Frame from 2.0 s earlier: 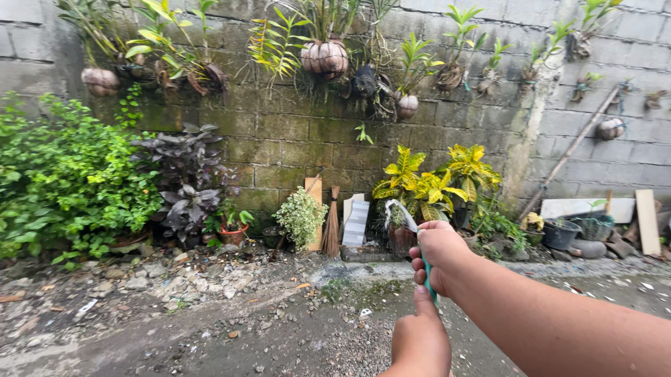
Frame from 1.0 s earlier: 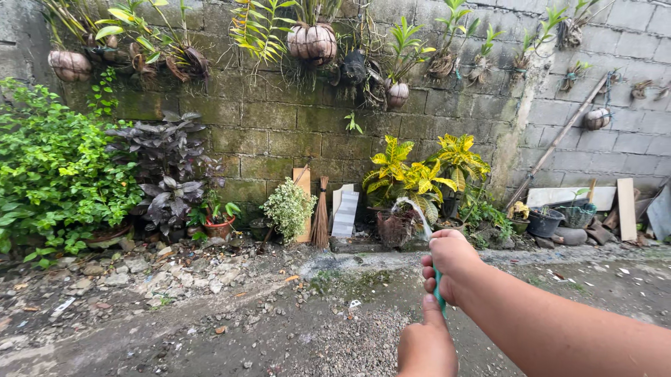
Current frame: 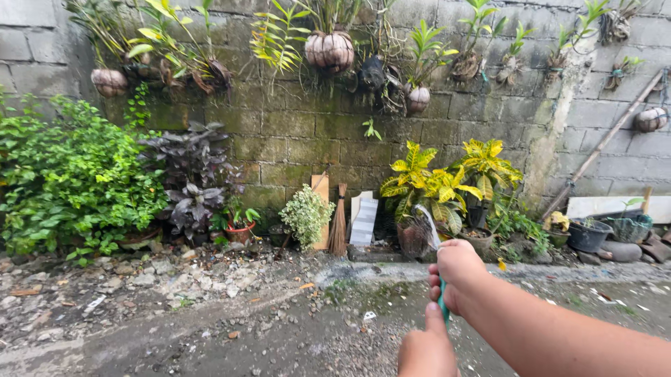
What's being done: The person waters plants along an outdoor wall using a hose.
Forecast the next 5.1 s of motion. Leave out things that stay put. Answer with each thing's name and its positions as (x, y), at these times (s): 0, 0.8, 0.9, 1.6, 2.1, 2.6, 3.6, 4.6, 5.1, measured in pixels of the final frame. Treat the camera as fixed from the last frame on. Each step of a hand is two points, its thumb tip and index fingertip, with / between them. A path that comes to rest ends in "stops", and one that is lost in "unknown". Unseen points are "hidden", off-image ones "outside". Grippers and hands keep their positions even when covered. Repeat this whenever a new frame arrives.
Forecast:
green garden hose: (442, 301) (459, 306) (459, 305) (477, 298) outside outside (551, 262) (549, 270) (546, 270)
left hand: (431, 303)/(441, 351) (448, 312)/(470, 363) (449, 312)/(469, 365) (464, 302)/(489, 351) (480, 262)/(505, 313) (493, 244)/(513, 296) (538, 262)/(567, 317) (537, 270)/(565, 325) (535, 271)/(565, 325)
right hand: (442, 254)/(440, 247) (455, 265)/(453, 256) (455, 264)/(452, 256) (473, 247)/(472, 243) (484, 224)/(482, 217) (500, 216)/(501, 211) (548, 236)/(543, 233) (546, 245)/(543, 239) (544, 246)/(540, 239)

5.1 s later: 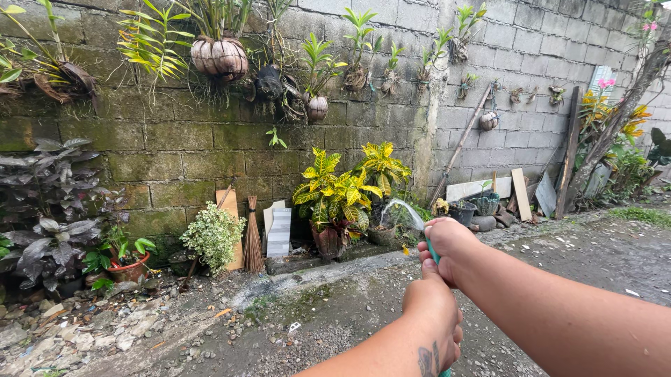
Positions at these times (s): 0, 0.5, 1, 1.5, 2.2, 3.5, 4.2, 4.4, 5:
green garden hose: (432, 252) (431, 252) (431, 253) (430, 253) (436, 369) (426, 296) (432, 294) (435, 297) (434, 299)
left hand: (423, 255)/(450, 296) (424, 256)/(450, 295) (422, 255)/(448, 297) (420, 253)/(444, 299) (415, 238)/(446, 284) (404, 155)/(432, 191) (416, 147)/(441, 189) stops
right hand: (428, 232)/(425, 226) (428, 233)/(425, 226) (427, 232)/(424, 228) (427, 228)/(424, 223) (419, 193)/(415, 185) (408, 129)/(405, 120) (417, 116)/(414, 109) stops

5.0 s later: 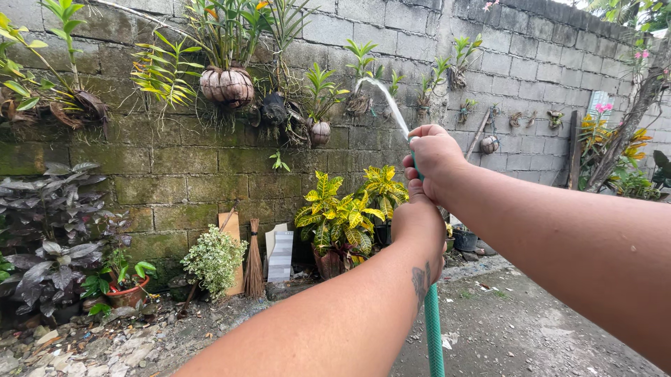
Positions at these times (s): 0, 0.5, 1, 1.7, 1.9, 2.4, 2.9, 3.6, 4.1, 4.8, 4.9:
green garden hose: (433, 325) (434, 327) (434, 334) (438, 333) (438, 334) (443, 339) (445, 341) (466, 350) (470, 355) stops
left hand: (411, 175)/(440, 213) (413, 175)/(442, 218) (419, 183)/(444, 225) (422, 184)/(449, 226) (423, 185)/(449, 227) (424, 188)/(454, 229) (431, 190)/(456, 234) (452, 199)/(479, 240) (455, 199)/(482, 243) stops
right hand: (413, 144)/(410, 137) (417, 148)/(414, 139) (429, 157)/(424, 146) (431, 157)/(428, 146) (432, 158)/(429, 145) (430, 156)/(426, 148) (439, 158)/(437, 149) (463, 167)/(459, 156) (466, 169)/(461, 158) stops

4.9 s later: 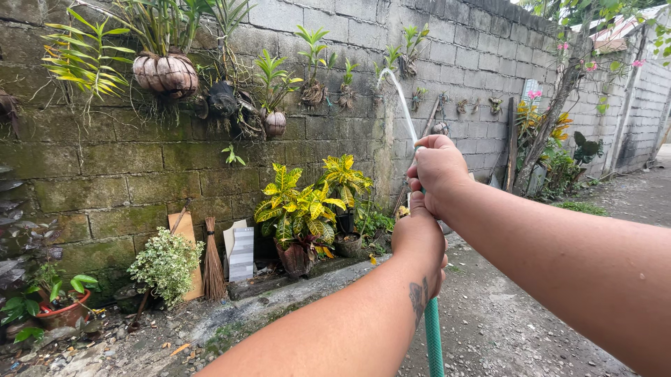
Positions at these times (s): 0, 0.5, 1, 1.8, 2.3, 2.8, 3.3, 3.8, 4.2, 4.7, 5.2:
green garden hose: (433, 333) (433, 333) (434, 333) (436, 335) (437, 335) (440, 335) (458, 332) (462, 334) (462, 335) (463, 338) (467, 340)
left hand: (411, 184)/(437, 230) (413, 185)/(437, 230) (413, 187)/(440, 232) (413, 192)/(441, 232) (415, 192)/(444, 230) (425, 187)/(451, 231) (442, 186)/(470, 229) (447, 188)/(475, 232) (447, 189)/(476, 233) (446, 191)/(475, 235) (448, 192)/(476, 238)
right hand: (420, 155)/(415, 146) (421, 155)/(416, 146) (420, 155)/(416, 148) (420, 157)/(415, 151) (422, 156)/(417, 151) (436, 151)/(432, 143) (453, 146)/(450, 140) (456, 149)/(453, 143) (456, 149)/(452, 143) (455, 151)/(451, 145) (458, 158)/(453, 150)

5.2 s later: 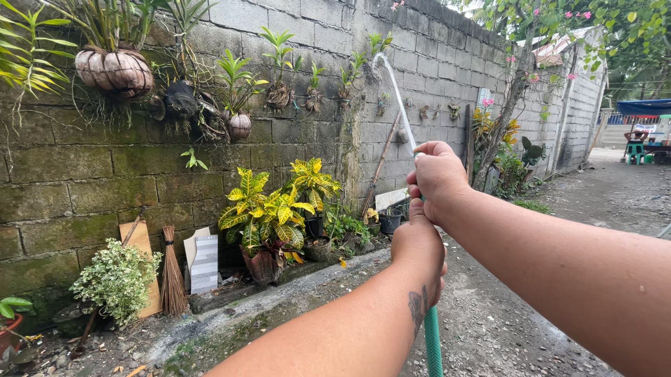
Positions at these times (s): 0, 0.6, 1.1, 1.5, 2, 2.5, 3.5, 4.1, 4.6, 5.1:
green garden hose: (432, 339) (434, 337) (433, 343) (432, 345) (430, 344) (430, 353) (410, 364) outside outside outside
left hand: (411, 193)/(438, 238) (413, 198)/(440, 241) (413, 199)/(439, 242) (413, 200)/(438, 244) (408, 202)/(434, 246) (411, 206)/(436, 249) (384, 217)/(412, 260) (329, 252)/(362, 287) (333, 262)/(364, 298) (335, 274)/(368, 308)
right hand: (420, 160)/(415, 152) (422, 164)/(417, 156) (424, 168)/(417, 157) (421, 170)/(416, 159) (416, 169)/(411, 160) (418, 171)/(414, 162) (388, 177)/(385, 171) (342, 221)/(337, 225) (345, 231)/(342, 237) (334, 241)/(331, 238)

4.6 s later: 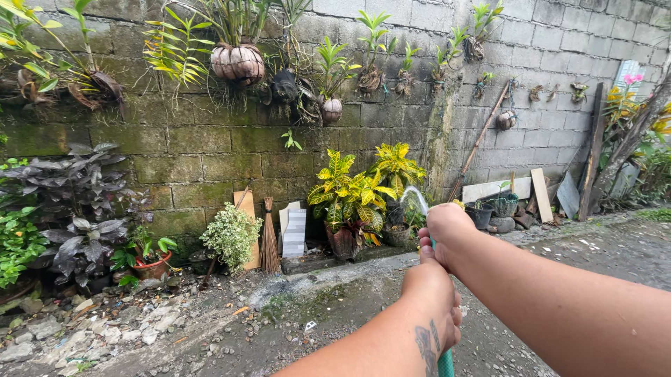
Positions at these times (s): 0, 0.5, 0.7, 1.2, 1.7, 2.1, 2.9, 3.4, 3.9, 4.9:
green garden hose: (446, 363) (453, 371) (419, 249) (393, 257) (391, 266) (389, 271) (389, 265) (389, 291) (388, 272) (458, 283)
left hand: (420, 242)/(449, 280) (421, 254)/(452, 290) (411, 257)/(447, 294) (387, 268)/(423, 299) (381, 270)/(415, 299) (378, 276)/(412, 306) (381, 280)/(410, 309) (380, 295)/(408, 330) (392, 311)/(428, 351) (475, 328)/(513, 371)
right hand: (433, 216)/(429, 221) (422, 224)/(419, 221) (409, 230)/(407, 226) (387, 239)/(382, 233) (387, 240)/(381, 235) (382, 245)/(380, 240) (387, 245)/(382, 241) (376, 257)/(379, 254) (382, 274)/(383, 271) (454, 287)/(450, 282)

